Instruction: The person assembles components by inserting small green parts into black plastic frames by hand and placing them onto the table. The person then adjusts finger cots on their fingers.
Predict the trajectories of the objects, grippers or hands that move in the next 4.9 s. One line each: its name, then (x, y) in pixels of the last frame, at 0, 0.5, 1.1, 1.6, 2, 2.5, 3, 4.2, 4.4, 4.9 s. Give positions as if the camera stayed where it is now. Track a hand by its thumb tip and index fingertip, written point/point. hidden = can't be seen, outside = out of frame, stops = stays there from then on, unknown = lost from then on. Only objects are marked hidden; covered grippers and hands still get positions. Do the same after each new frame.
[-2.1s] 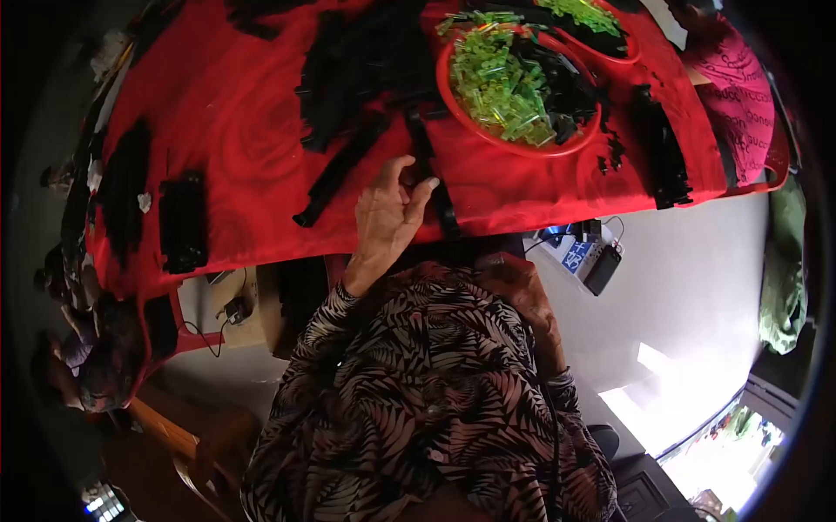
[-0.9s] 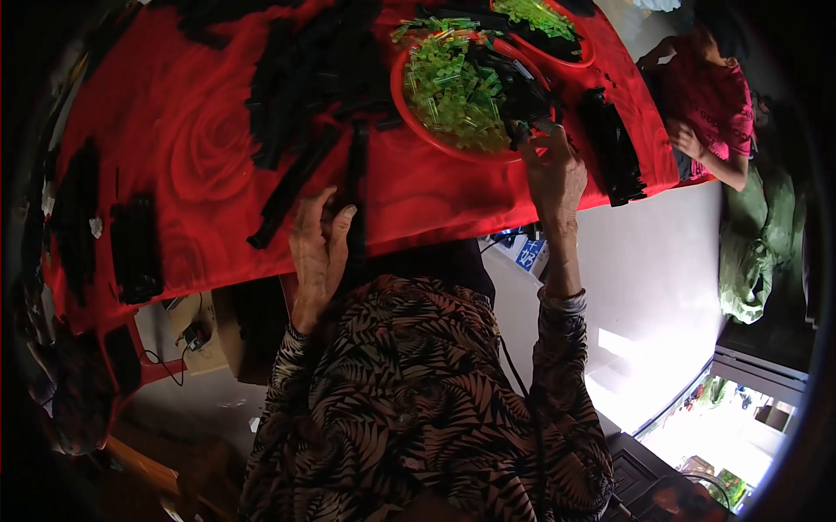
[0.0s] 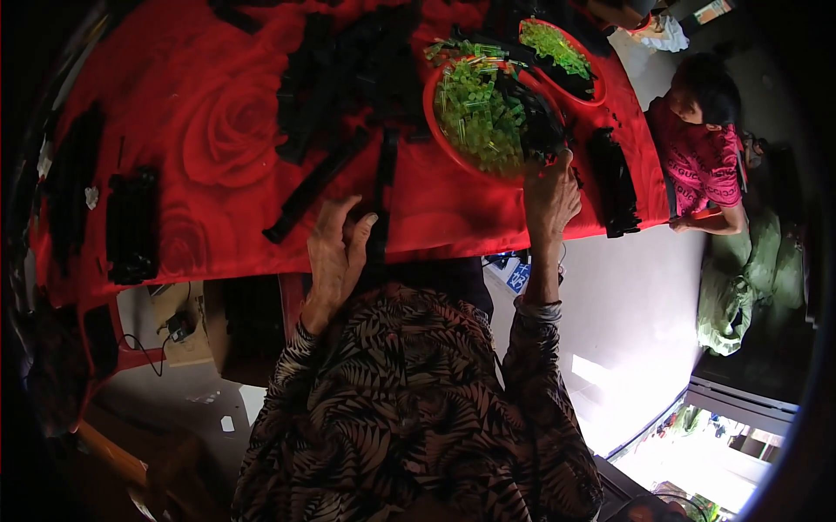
left hand: (373, 215)/(358, 198) (369, 214)/(356, 198) (363, 211)/(353, 198) (357, 210)/(348, 198) (363, 211)/(355, 201) (367, 210)/(360, 199) (361, 212)/(354, 203) (419, 272)/(425, 247) (409, 270)/(418, 257) (413, 274)/(425, 263)
right hand: (535, 161)/(559, 154) (511, 166)/(523, 166) (453, 173)/(456, 158) (438, 170)/(442, 152) (439, 171)/(445, 157) (537, 143)/(541, 125) (527, 143)/(532, 127) (446, 265)/(451, 244) (434, 268)/(441, 248) (440, 280)/(447, 255)

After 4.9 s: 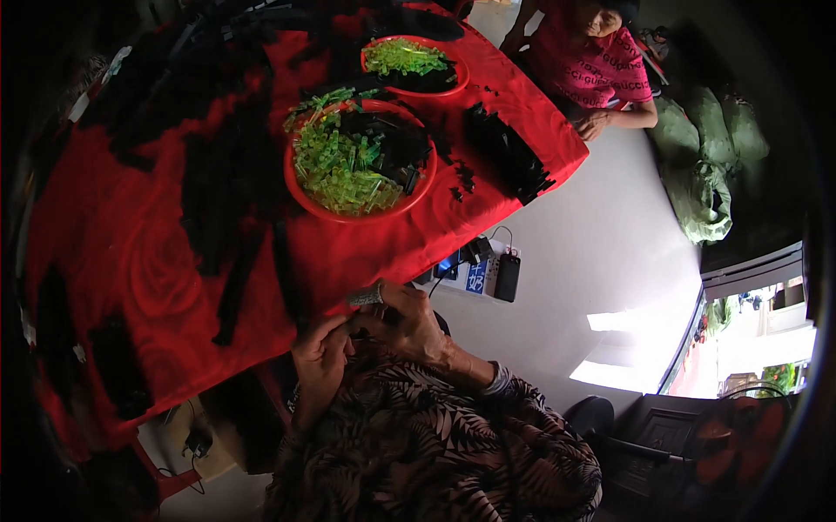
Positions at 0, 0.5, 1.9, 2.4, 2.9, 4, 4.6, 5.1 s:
long black plastic frame: (286, 274) (286, 274) (286, 274) (286, 274) (286, 274) (332, 321) (324, 319) (331, 312)
small black plastic strip: hidden hidden hidden hidden hidden (390, 332) (377, 328) (381, 313)
left hand: (342, 329)/(348, 316) (344, 321)/(350, 310) (351, 322)/(349, 310) (318, 291)/(276, 281) (273, 282)/(293, 258) (312, 320)/(342, 326) (306, 318)/(328, 317) (333, 324)/(338, 306)
right hand: (361, 326)/(356, 303) (370, 323)/(366, 303) (371, 318)/(366, 293) (376, 312)/(370, 285) (367, 316)/(362, 293) (407, 323)/(390, 298) (386, 325)/(371, 299) (385, 305)/(372, 282)

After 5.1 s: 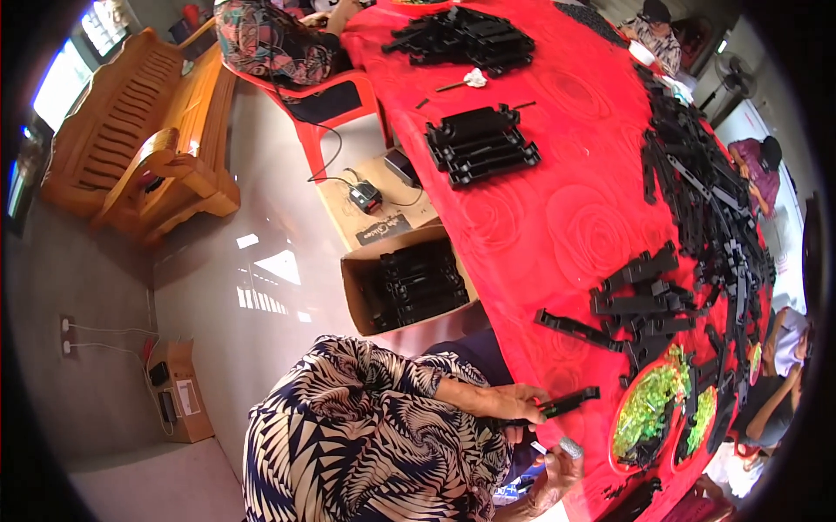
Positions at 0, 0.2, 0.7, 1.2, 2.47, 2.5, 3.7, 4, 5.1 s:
long black plastic frame: (546, 410) (542, 407) (543, 414) (554, 413) (542, 398) (541, 399) (531, 399) (531, 400) (539, 398)
small black plastic strip: (539, 449) (541, 440) (540, 429) (546, 429) (560, 412) (556, 409) (538, 403) stops
left hand: (545, 419)/(548, 414) (542, 414)/(540, 412) (536, 420)/(546, 411) (532, 420)/(544, 405) (529, 384)/(529, 401) (529, 383)/(529, 400) (529, 388)/(528, 396) (528, 386)/(528, 398) (522, 400)/(522, 395)
right hand: (549, 454)/(566, 441) (552, 448)/(569, 433) (551, 443)/(569, 426) (562, 469)/(573, 427) (574, 421)/(587, 409) (569, 417)/(581, 406) (552, 404)/(567, 407) (551, 404)/(568, 406) (547, 403)/(560, 400)

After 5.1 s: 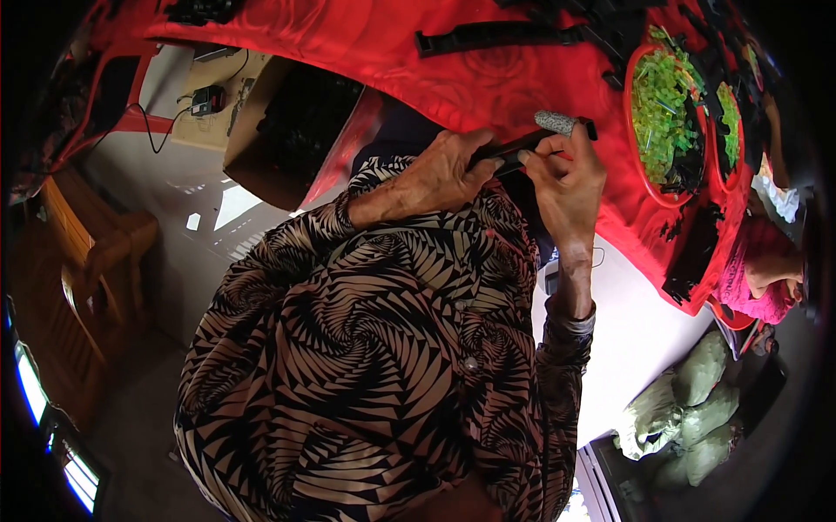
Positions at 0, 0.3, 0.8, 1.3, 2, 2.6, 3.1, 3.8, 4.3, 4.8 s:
left hand: (493, 164)/(491, 157) (485, 175)/(508, 166) (487, 175)/(508, 164) (493, 170)/(496, 161) (483, 179)/(508, 166) (482, 177)/(506, 169) (474, 180)/(501, 160) (479, 174)/(501, 159) (483, 175)/(498, 161) (488, 178)/(498, 169)
right hand: (528, 153)/(542, 142) (540, 151)/(553, 143) (540, 156)/(552, 146) (536, 159)/(550, 157) (537, 160)/(556, 163) (526, 167)/(536, 158) (528, 170)/(540, 165) (525, 174)/(537, 162) (527, 171)/(538, 157) (525, 171)/(537, 168)

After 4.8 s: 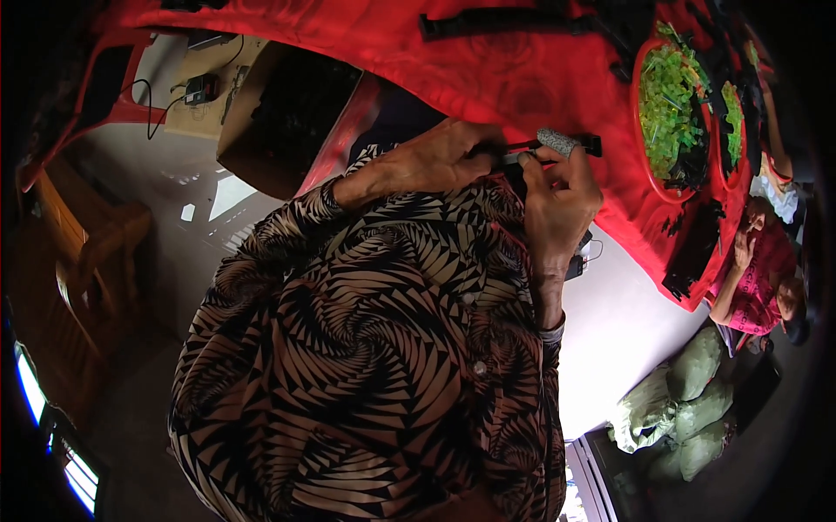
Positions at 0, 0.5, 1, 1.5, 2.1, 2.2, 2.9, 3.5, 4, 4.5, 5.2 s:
long black plastic frame: (516, 151) (517, 156) (518, 158) (527, 162) (533, 160) (532, 159) (539, 168) (539, 162) (537, 161) outside outside
small black plastic strip: (512, 159) (519, 159) (512, 163) (565, 159) (588, 166) (595, 165) (633, 142) (623, 138) (621, 137) (654, 162) (618, 170)
left hand: (490, 167)/(501, 158) (480, 170)/(504, 153) (475, 172)/(502, 157) (490, 174)/(508, 168) (486, 171)/(507, 163) (487, 173)/(505, 161) (499, 180)/(508, 169) (501, 175)/(507, 166) (500, 175)/(505, 159) (403, 45)/(380, 11) outside
right hand: (530, 161)/(542, 158) (537, 156)/(555, 163) (529, 161)/(545, 168) (586, 166)/(605, 157) (604, 180)/(623, 169) (612, 181)/(629, 174) (657, 169)/(668, 161) (649, 163)/(658, 156) (642, 164)/(655, 154) (668, 189)/(672, 173) (635, 188)/(637, 178)

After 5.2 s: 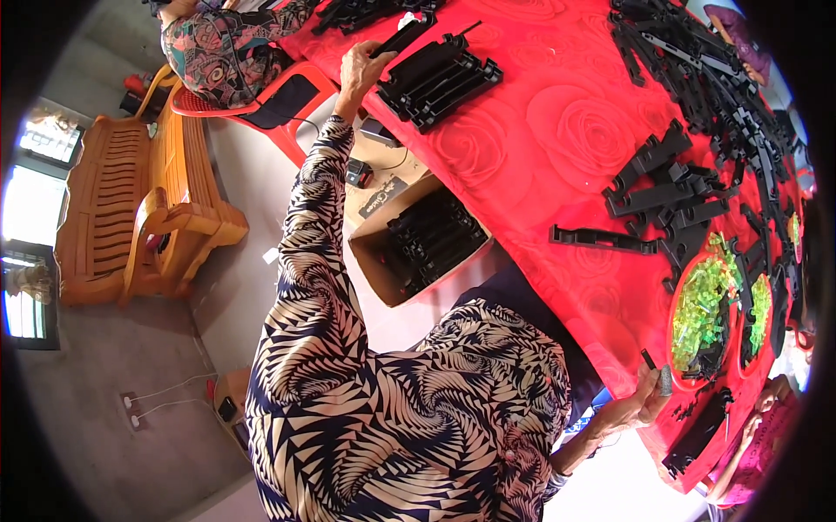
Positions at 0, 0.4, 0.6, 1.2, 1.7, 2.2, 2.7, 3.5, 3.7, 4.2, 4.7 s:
long black plastic frame: (397, 42) (417, 43) (432, 58) (435, 71) stops
long black plastic frame: (605, 239) (605, 239) (605, 239) (605, 239) (605, 239) (605, 239) (605, 239) (605, 239) (605, 239) (605, 239) (618, 258)
small black plastic strip: (648, 360) (644, 355) (640, 354) (634, 349) (615, 330) (616, 326) (618, 329) (612, 328) stops
left hand: (395, 53)/(382, 47) (409, 56)/(398, 49) (428, 75)/(416, 61) (455, 96)/(445, 85) (577, 255)/(585, 231) (495, 118)/(476, 111) (489, 132)/(475, 115) (607, 507)/(586, 493) (474, 430)/(477, 431) (596, 265)/(608, 236) (594, 273)/(602, 252)
right hand: (657, 374)/(661, 368) (653, 369)/(659, 361) (651, 366)/(656, 359) (642, 361)/(650, 354) (628, 340)/(634, 331) (630, 333)/(635, 325) (629, 338)/(635, 330) (623, 335)/(631, 327) (621, 333)/(630, 325) (616, 331)/(626, 323) (622, 336)/(630, 325)

